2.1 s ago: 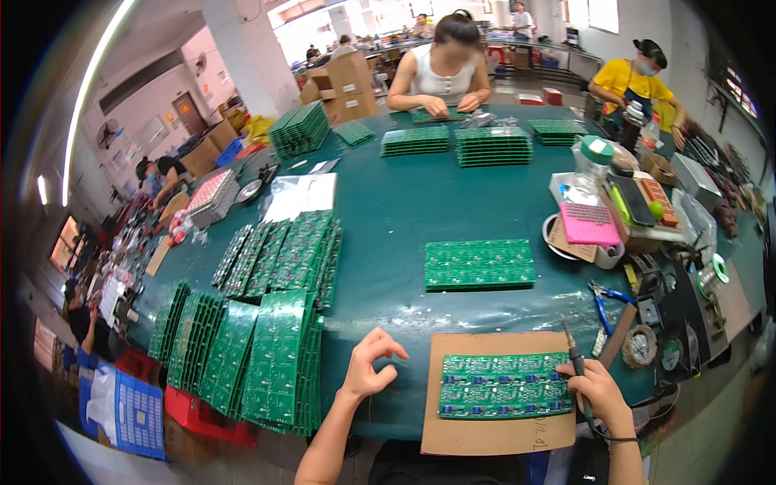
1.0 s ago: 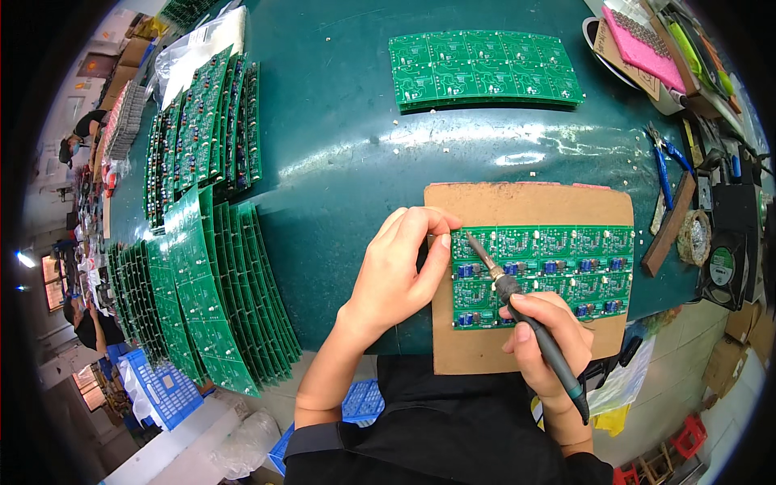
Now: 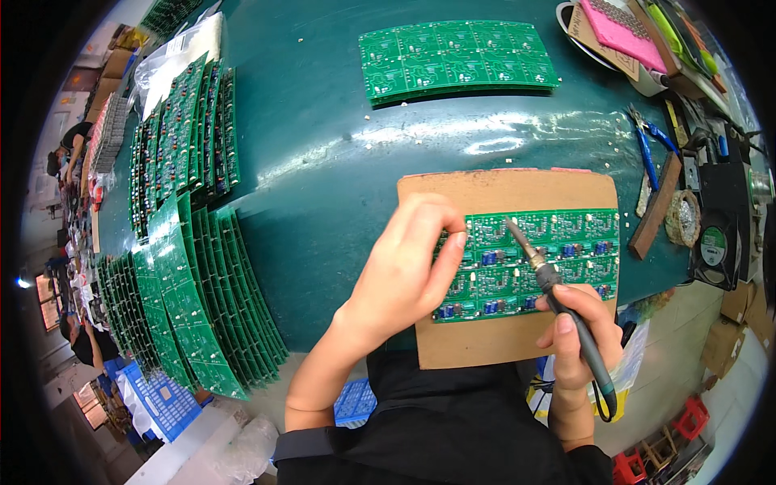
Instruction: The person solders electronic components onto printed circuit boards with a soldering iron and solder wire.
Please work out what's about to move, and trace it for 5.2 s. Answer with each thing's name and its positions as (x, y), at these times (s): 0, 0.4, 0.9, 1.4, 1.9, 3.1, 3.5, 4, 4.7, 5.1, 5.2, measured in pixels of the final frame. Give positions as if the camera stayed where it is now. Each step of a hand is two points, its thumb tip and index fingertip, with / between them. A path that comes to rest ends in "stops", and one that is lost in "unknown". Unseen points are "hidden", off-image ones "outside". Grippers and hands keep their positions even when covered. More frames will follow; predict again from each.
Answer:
soldering iron: (558, 295) (538, 293) (587, 293) (574, 290) (612, 290) (634, 283) (660, 280) (652, 312) (500, 345) (494, 348) (493, 349)
left hand: (458, 234)/(457, 230) (468, 227)/(468, 220) (501, 228)/(501, 219) (510, 224)/(511, 217) (545, 223)/(548, 216) (581, 219)/(585, 210) (580, 219)/(585, 215) (447, 249)/(448, 238) (422, 273)/(426, 276) stops
right hand: (557, 315)/(559, 286) (536, 310)/(540, 284) (588, 314)/(589, 287) (572, 308)/(574, 282) (613, 304)/(613, 281) (636, 298)/(635, 278) (663, 298)/(663, 276) (629, 346)/(657, 312) (499, 356)/(507, 335) (495, 359)/(500, 339) (495, 361)/(500, 342)

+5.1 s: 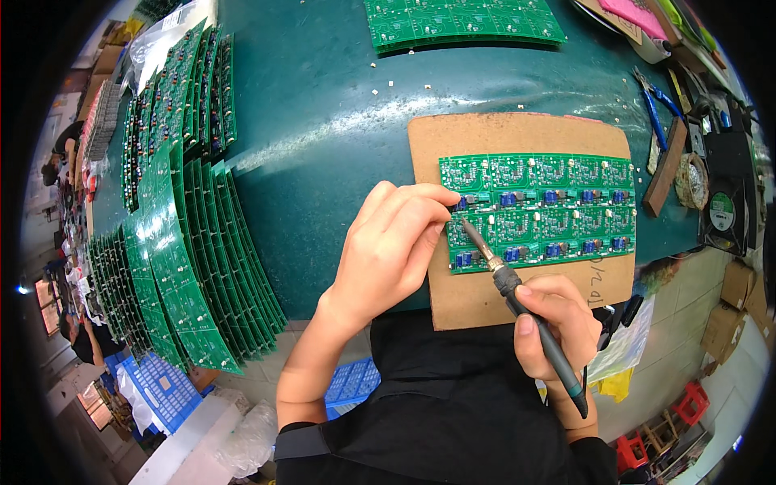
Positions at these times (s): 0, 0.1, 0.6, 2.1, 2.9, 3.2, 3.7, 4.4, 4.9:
soldering iron: (518, 299) (516, 301) (566, 297) (628, 291) (652, 285) (647, 278) (691, 254) (631, 281) (679, 272)
left hand: (437, 222)/(440, 220) (437, 224)/(443, 222) (481, 223)/(485, 216) (565, 221)/(573, 212) (598, 217)/(605, 209) (597, 213)/(603, 206) (588, 212)/(599, 207) (561, 217)/(568, 211) (519, 174)/(519, 147)
right hand: (518, 314)/(524, 287) (518, 316)/(525, 291) (567, 312)/(575, 285) (630, 307)/(633, 283) (655, 301)/(658, 278) (652, 294)/(651, 273) (688, 258)/(695, 245) (632, 290)/(640, 274) (678, 253)/(682, 235)

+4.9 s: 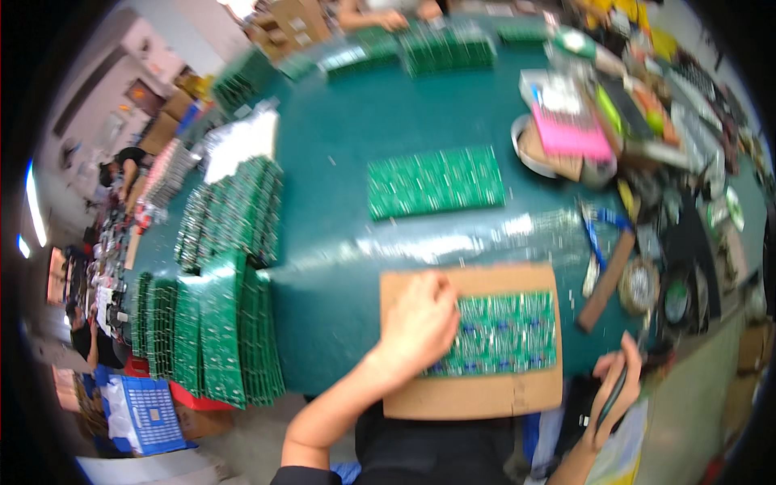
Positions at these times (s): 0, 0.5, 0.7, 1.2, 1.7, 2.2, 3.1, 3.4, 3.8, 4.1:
soldering iron: (622, 370) (632, 362) (614, 342) (567, 359) (613, 322) (506, 174) (579, 195) (568, 271) (545, 320) (555, 312)
green circuit board panel: (487, 333) (360, 334) (204, 302) (209, 315) stops
green circuit board panel: (435, 182) (435, 182) (435, 182) (435, 182) (435, 182) hidden hidden (468, 305) (469, 337) (467, 333)
cardboard pad with red foam backing: (472, 341) (472, 341) (472, 341) (463, 341) (480, 293) (427, 174) (425, 189) (472, 336) (470, 348) (463, 343)
left hand: (451, 312)/(451, 293) (322, 364)/(313, 369) (204, 335)/(195, 335) (226, 355)/(212, 342) (388, 303)/(382, 280) (357, 194)/(359, 190) (350, 250)/(343, 211) (374, 320)/(375, 305) (370, 345)/(385, 342) (365, 336)/(381, 331)
right hand: (619, 353)/(623, 336) (618, 343)/(618, 329) (606, 334)/(606, 318) (525, 408)/(558, 369) (581, 299)/(613, 286) (503, 166)/(506, 155) (541, 201)/(551, 176) (561, 317)/(556, 300) (549, 342)/(543, 335) (552, 338)/(549, 331)

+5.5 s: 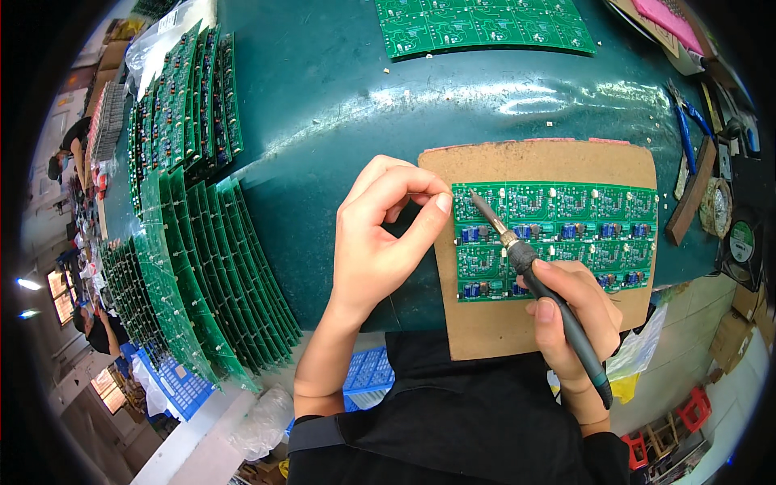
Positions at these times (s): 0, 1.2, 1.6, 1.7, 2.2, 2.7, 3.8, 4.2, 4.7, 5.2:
soldering iron: (533, 274) (577, 283) (573, 276) (572, 276) (575, 276) (615, 277) (642, 272) (667, 280) (649, 268) (675, 276)
left hand: (441, 200)/(438, 195) (443, 213)/(454, 198) (463, 210)/(465, 195) (480, 203)/(482, 192) (494, 198)/(504, 187) (531, 198)/(537, 188) (577, 195)/(584, 187) (581, 209)/(596, 202) (576, 190)/(584, 182) (614, 206)/(622, 194)
right hand: (535, 298)/(541, 263) (574, 310)/(584, 272) (572, 298)/(583, 263) (571, 297)/(583, 264) (577, 301)/(589, 267) (614, 297)/(625, 265) (645, 289)/(650, 264) (671, 298)/(672, 273) (651, 285)/(656, 259) (680, 291)/(678, 269)

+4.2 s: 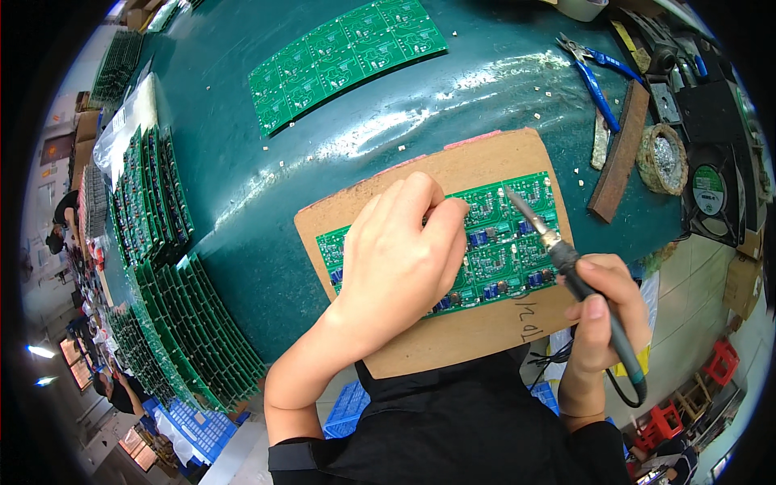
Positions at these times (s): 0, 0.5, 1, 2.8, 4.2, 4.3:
soldering iron: (575, 274) (544, 266) (594, 264) (716, 358) (409, 352) (409, 353)
left hand: (450, 222)/(461, 212) (443, 204)/(443, 196) (489, 208)/(489, 194) (82, 303)/(94, 302) (338, 289)/(332, 293) (339, 289)/(333, 293)
right hand: (584, 295)/(582, 264) (553, 284)/(550, 254) (604, 281)/(600, 254) (705, 382)/(725, 352) (415, 366)/(407, 348) (414, 367)/(406, 350)

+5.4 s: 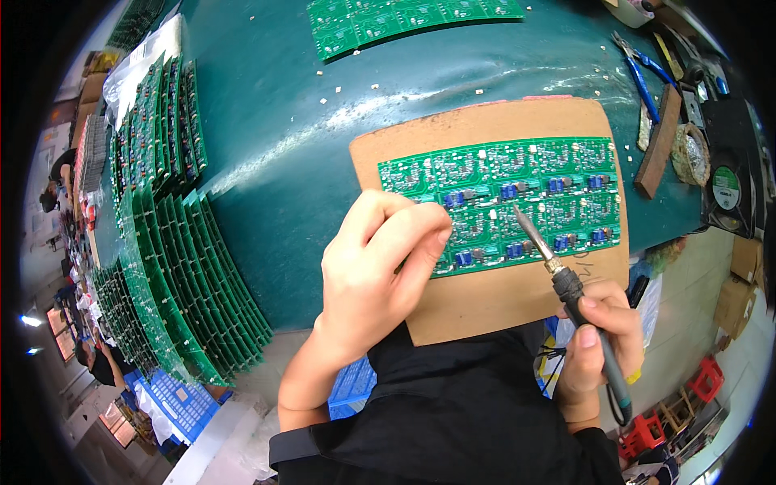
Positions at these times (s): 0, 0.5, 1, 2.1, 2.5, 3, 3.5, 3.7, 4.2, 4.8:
soldering iron: (577, 306) (568, 291) (614, 289) (645, 284) (636, 276) (701, 232) (672, 269) (674, 263) (665, 227) (714, 257)
green circuit board panel: (507, 206) (507, 206) (507, 206) (507, 206) (507, 206) (507, 206) (500, 195) (510, 227) (149, 303) (140, 291)
cardboard pad with red foam backing: (498, 218) (498, 218) (498, 218) (498, 218) (498, 218) (498, 218) (498, 218) (498, 218) (498, 218) (516, 189)
left hand: (441, 231)/(440, 220) (483, 219)/(491, 213) (523, 214)/(532, 206) (533, 216)/(545, 207) (569, 206)/(578, 197) (567, 211)/(582, 205) (469, 159)/(461, 141) (463, 247)/(439, 248) (153, 332)/(154, 344) (374, 214)/(358, 168)
right hand: (572, 324)/(583, 297) (569, 308)/(578, 283) (615, 307)/(620, 284) (646, 304)/(649, 280) (640, 293)/(643, 274) (695, 244)/(697, 227) (663, 261)/(660, 243) (667, 243)/(662, 224) (645, 229)/(642, 210) (692, 257)/(701, 208)

